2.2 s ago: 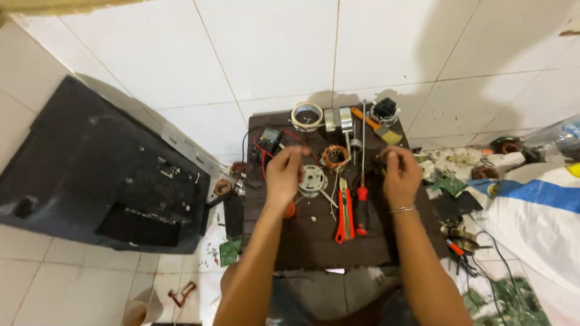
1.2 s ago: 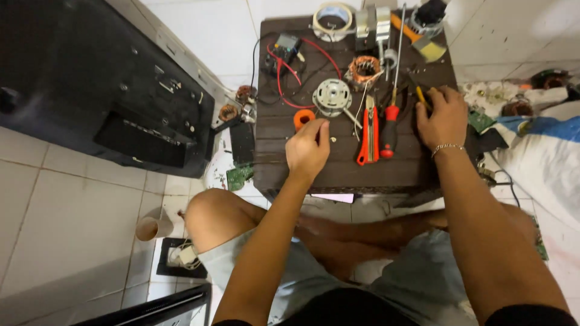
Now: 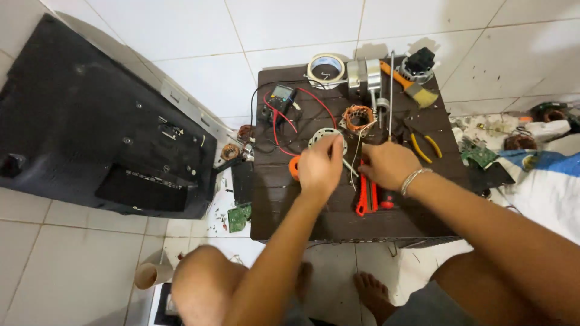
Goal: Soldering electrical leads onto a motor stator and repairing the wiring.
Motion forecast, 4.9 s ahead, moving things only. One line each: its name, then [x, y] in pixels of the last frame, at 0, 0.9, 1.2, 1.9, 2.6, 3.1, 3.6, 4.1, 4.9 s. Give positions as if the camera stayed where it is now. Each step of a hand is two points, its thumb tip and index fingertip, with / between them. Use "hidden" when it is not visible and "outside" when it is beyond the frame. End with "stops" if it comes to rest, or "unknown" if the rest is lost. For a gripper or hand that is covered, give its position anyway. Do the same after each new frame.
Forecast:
orange-red utility knife: [366, 186] [394, 149] [412, 135] [375, 161] [369, 156] [383, 122] [396, 89] [393, 95] [400, 94]
left hand: [341, 139]/[338, 140] [329, 100]/[334, 101] [333, 107]/[324, 89] [354, 118]/[351, 109] [360, 119]/[345, 107] stops
right hand: [363, 169]/[365, 158] [378, 135]/[386, 113] [396, 120]/[405, 104] [361, 142]/[361, 134] [353, 136]/[367, 125] [383, 101]/[374, 96] [371, 114]/[372, 113] [370, 116]/[368, 115] [373, 113]/[373, 113]

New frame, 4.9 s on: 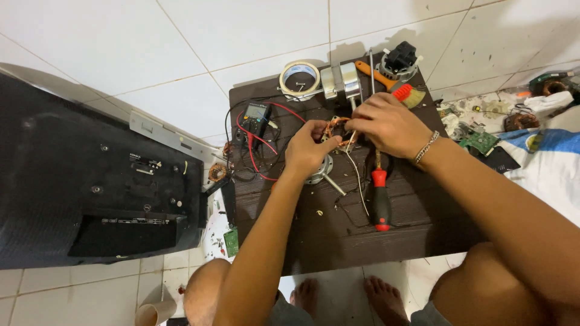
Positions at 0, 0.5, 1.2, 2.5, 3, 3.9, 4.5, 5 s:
right hand: [355, 128]/[354, 127] [351, 130]/[350, 131] [349, 128]/[346, 128] [350, 129]/[343, 128] [353, 130]/[349, 129] [349, 128]/[341, 128] [355, 128]/[350, 128] [355, 129]/[352, 130]

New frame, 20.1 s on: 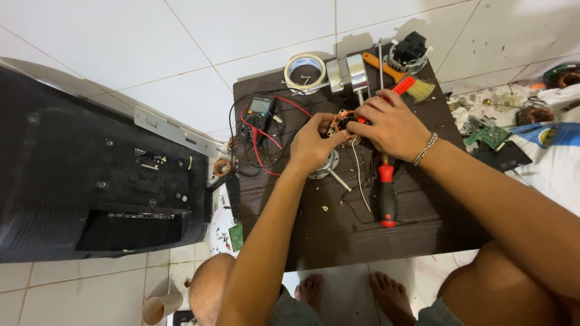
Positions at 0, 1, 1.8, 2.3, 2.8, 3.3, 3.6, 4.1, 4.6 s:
orange-red utility knife: [382, 104] hidden [412, 112] [404, 120] hidden hidden hidden [432, 122] [432, 122]
short thin red wire: hidden hidden hidden hidden hidden [309, 133] [318, 158] [321, 184] [334, 180]
left hand: [350, 134]/[333, 119] [331, 119]/[322, 103] unknown
right hand: [356, 128]/[355, 126] [395, 89]/[389, 79] [413, 74]/[415, 70] [391, 85]/[398, 73] [400, 67]/[407, 52] [395, 78]/[388, 64] [364, 92]/[350, 74] [340, 128]/[339, 130] [356, 126]/[352, 122]

